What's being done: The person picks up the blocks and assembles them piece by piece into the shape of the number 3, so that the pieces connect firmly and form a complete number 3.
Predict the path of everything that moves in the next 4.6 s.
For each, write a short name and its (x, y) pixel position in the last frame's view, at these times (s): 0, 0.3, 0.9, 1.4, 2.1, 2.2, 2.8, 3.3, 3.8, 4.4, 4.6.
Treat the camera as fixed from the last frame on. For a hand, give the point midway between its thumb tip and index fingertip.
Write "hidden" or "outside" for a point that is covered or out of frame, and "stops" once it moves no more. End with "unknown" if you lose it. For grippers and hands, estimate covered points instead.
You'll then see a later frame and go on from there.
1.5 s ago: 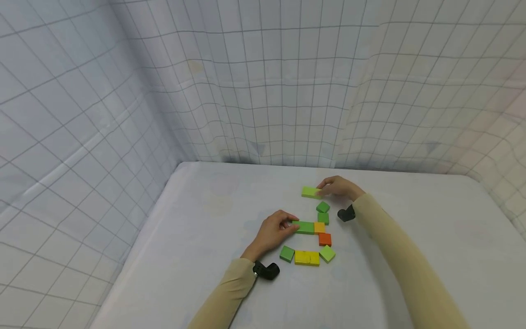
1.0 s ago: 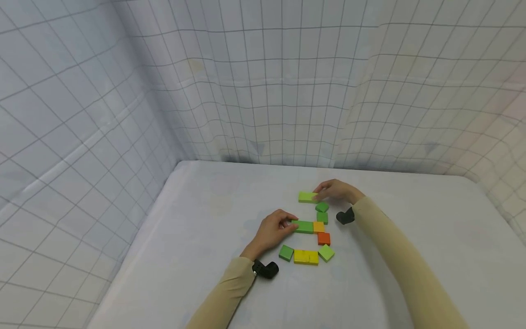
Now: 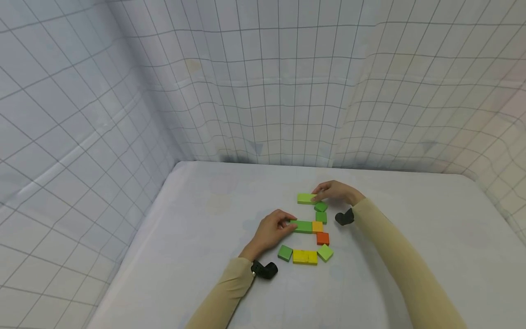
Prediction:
dark green square block: hidden hidden hidden hidden hidden hidden (375, 233) (375, 233) (370, 229) (359, 218) (359, 218)
right hand: (303, 198) (303, 198) (304, 198) (304, 198) (307, 193) (310, 194) (336, 209) (360, 224) (361, 226) (353, 219) (352, 219)

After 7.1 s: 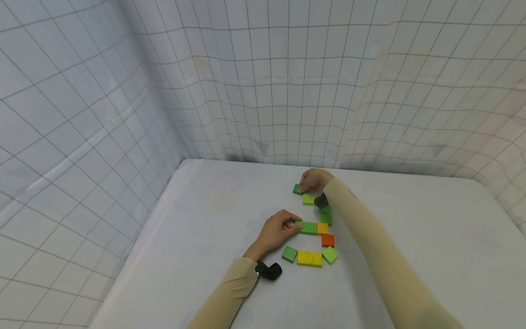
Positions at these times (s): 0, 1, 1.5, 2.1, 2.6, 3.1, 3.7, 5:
dark green square block: (299, 189) (294, 197) stops
right hand: (293, 189) (286, 195) (287, 197) stops

